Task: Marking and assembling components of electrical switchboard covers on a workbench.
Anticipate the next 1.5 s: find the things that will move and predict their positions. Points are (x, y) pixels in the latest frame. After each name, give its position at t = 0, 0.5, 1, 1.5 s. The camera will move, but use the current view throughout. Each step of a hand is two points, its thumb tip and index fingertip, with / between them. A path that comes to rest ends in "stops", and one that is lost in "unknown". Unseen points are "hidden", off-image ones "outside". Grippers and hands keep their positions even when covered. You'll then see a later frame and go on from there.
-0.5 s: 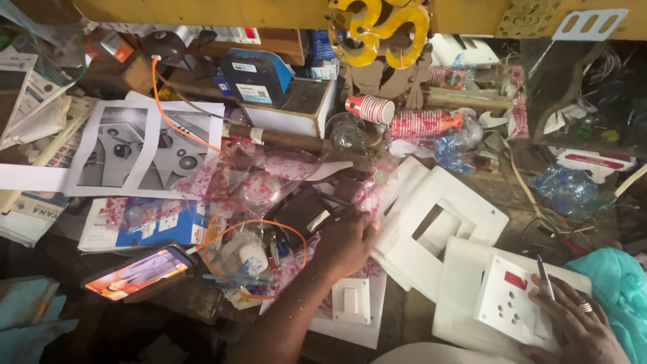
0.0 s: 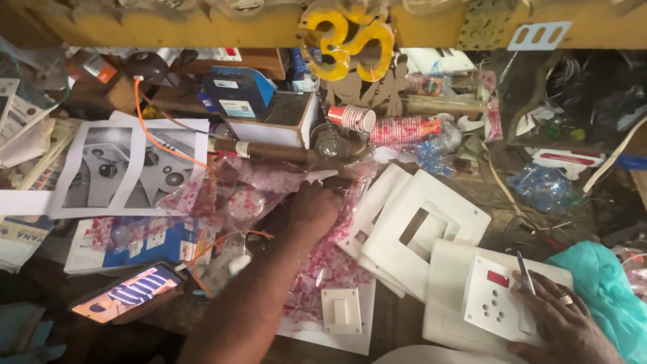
blue-capped marker pen: hidden (324, 142) (334, 187) (355, 207)
black and silver pen: (527, 278) (537, 282) (553, 290) (550, 294)
left hand: (331, 201)/(331, 204) (334, 159)/(330, 141) (315, 179)/(312, 160) (333, 191)/(331, 176)
right hand: (515, 344)/(519, 288) (520, 345)/(526, 283) (531, 343)/(537, 284) (532, 346)/(535, 289)

